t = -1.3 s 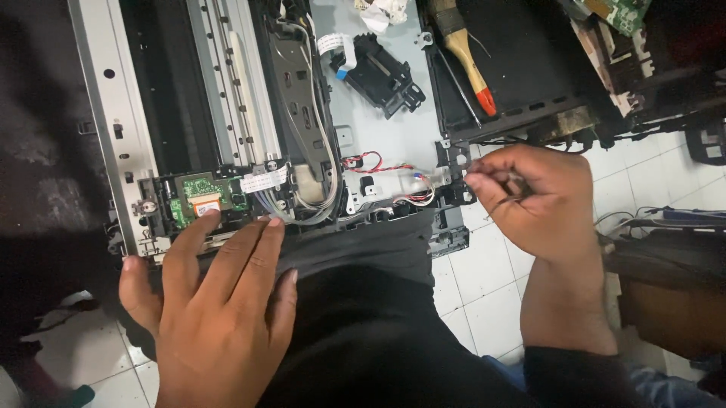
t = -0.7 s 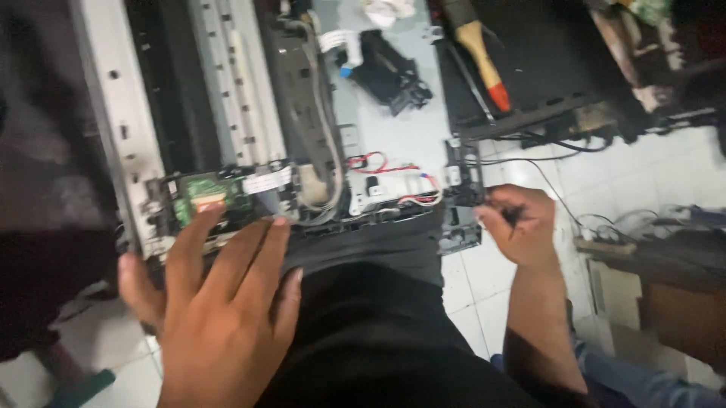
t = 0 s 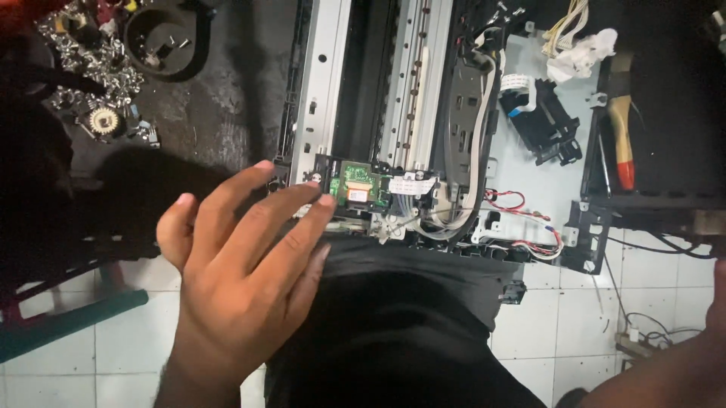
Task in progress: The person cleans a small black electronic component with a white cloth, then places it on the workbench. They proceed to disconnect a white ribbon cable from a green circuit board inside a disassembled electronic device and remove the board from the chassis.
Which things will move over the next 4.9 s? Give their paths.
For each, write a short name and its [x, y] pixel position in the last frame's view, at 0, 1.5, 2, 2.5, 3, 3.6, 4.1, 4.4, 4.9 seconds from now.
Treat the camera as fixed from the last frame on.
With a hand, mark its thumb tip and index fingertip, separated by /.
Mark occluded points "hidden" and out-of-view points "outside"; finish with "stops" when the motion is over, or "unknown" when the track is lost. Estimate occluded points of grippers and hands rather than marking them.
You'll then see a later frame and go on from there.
metal tweezers: hidden [456, 174] [381, 178] [428, 172] [444, 199] [408, 185] [407, 183] [426, 196] [429, 212]
left hand: [312, 230]/[326, 210] [295, 240]/[296, 213] [293, 200]/[290, 167] [318, 196]/[316, 163] [313, 193]/[321, 200] [334, 216]/[329, 193] [305, 177]/[316, 190] [309, 179]/[313, 188] [314, 180]/[320, 190]
right hand: [695, 245]/[700, 225] [477, 176]/[464, 164] [397, 186]/[377, 177] [429, 187]/[417, 174] [431, 223]/[416, 177] [402, 195]/[392, 187] [406, 184]/[398, 189] [395, 224]/[382, 192] [402, 252]/[368, 190]

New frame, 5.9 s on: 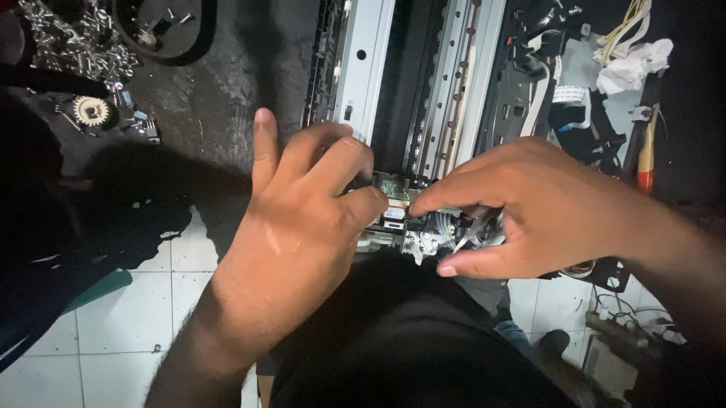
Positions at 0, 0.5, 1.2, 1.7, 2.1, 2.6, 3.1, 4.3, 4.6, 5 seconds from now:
metal tweezers: [474, 230] [480, 227] [494, 232] [463, 235] [464, 237] [497, 249] [451, 224] [448, 227] [444, 230] [441, 231]
left hand: [336, 197]/[370, 212] [351, 207]/[364, 212] [348, 205]/[377, 198] [367, 192]/[374, 199] [398, 249]/[405, 176] [392, 273]/[365, 192] [330, 279]/[326, 242] [337, 269]/[335, 237] [344, 262]/[339, 226] [390, 243]/[393, 203]
right hand: [443, 273]/[411, 216] [450, 269]/[417, 208] [485, 243]/[480, 231] [458, 249]/[469, 220] [471, 253]/[461, 240] [493, 265]/[490, 231] [459, 225]/[458, 214] [454, 226]/[454, 220] [451, 229]/[450, 221] [449, 232]/[451, 227]

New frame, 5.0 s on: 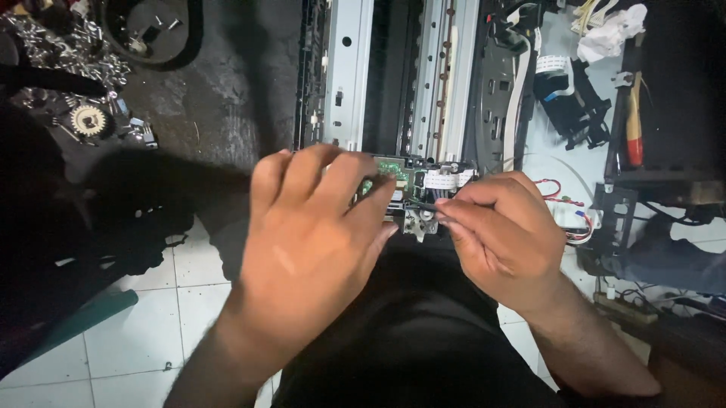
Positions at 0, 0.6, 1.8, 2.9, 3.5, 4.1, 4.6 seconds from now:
metal tweezers: [434, 209] [440, 214] [456, 187] [482, 174] [589, 160] [504, 168] [486, 166]
small green circuit board: [392, 177] [392, 177] [392, 177] [422, 170] [406, 152] [414, 139] [413, 134]
left hand: [387, 226]/[384, 184] [391, 210]/[395, 193] [371, 253]/[393, 205] [407, 226]/[415, 148] [397, 179]/[411, 118] [414, 157]/[428, 112] [416, 155]/[426, 111]
right hand: [442, 209]/[443, 203] [439, 209]/[438, 212] [458, 194]/[454, 192] [474, 188]/[469, 197] [543, 171]/[540, 142] [524, 172]/[519, 165] [517, 166]/[512, 166]

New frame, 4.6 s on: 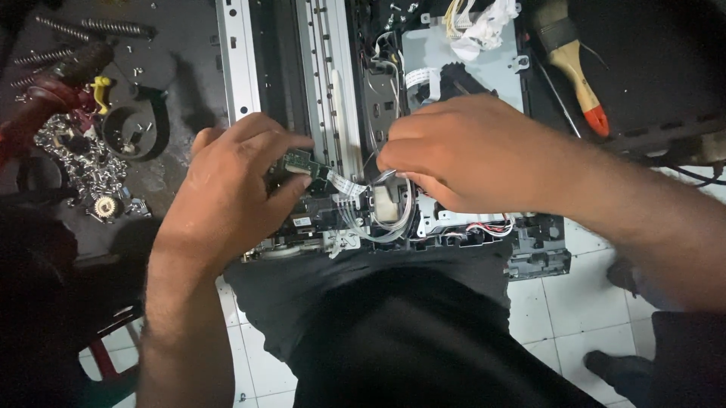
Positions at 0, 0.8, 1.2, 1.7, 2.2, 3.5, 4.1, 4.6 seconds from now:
metal tweezers: [383, 177] [373, 181] [393, 189] [417, 199] [404, 203] [403, 207] [453, 192] [500, 178]
small green circuit board: [302, 165] [303, 162] [302, 160] [323, 157] [331, 156] [338, 151] [347, 158] [413, 122]
long white ribbon cable: [348, 186] [348, 183] [347, 175] [363, 176] [367, 174] [381, 157] [388, 174] [474, 130]
left hand: [306, 182]/[309, 144] [307, 180]/[309, 139] [308, 176]/[308, 139] [315, 174]/[322, 148] [322, 175]/[322, 152] [325, 170]/[327, 151] [334, 176]/[337, 164] [377, 143]/[391, 100]
right hand: [417, 170]/[405, 172] [431, 162]/[419, 178] [434, 164]/[396, 176] [403, 187]/[393, 187] [395, 188]/[386, 194] [423, 170]/[389, 191] [370, 192]/[412, 201] [478, 134]/[474, 152]

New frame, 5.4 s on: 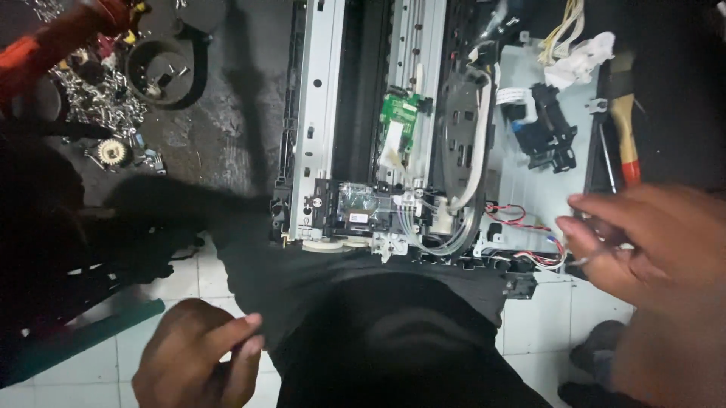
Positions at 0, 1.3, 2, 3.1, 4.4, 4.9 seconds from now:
metal tweezers: [592, 256] [505, 162] hidden outside [572, 249] [423, 278]
small green circuit board: [399, 118] [399, 118] [387, 90] hidden [569, 145] [569, 145]
long white ribbon cable: [392, 154] [430, 133] [353, 103] outside [551, 38] [551, 38]
left hand: [256, 332]/[261, 324] [233, 328]/[252, 303] [323, 233]/[319, 206] [463, 151]/[417, 156] [376, 80]/[389, 63] [360, 169]/[305, 73]
right hand: [561, 229]/[561, 204] [505, 130]/[502, 141] [404, 100]/[403, 66] outside [505, 194]/[530, 202] [435, 242]/[405, 244]

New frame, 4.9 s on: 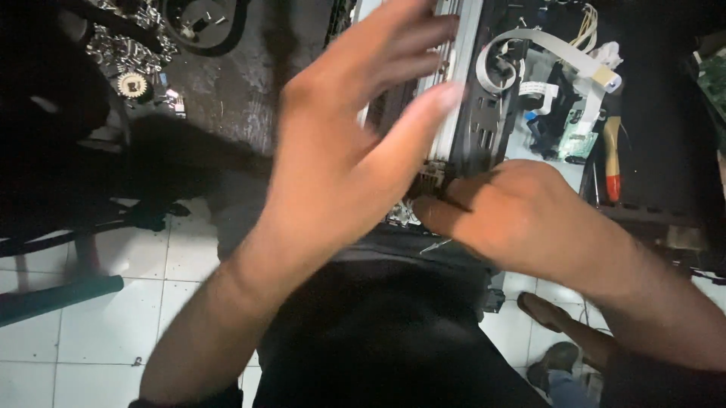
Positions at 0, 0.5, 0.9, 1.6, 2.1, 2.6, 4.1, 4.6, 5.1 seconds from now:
metal tweezers: [442, 243] [427, 263] [432, 252] [409, 240] [430, 226] [434, 205] [492, 263] [508, 274] [472, 255]
left hand: [448, 90]/outside [407, 243]/[402, 223] [397, 231]/[402, 225] [388, 229]/[387, 220] [396, 214]/[386, 231] [397, 210]/[394, 209] [399, 222]/[401, 224] [395, 214]/[398, 230] [396, 209]/[389, 228]
right hand: [455, 211]/[431, 206] [417, 210]/[425, 226] [411, 215]/[424, 222] [440, 207]/[430, 219] [458, 207]/[458, 208] [450, 202]/[446, 195] [462, 253]/[452, 223] [460, 267]/[463, 236] [443, 263]/[446, 228]

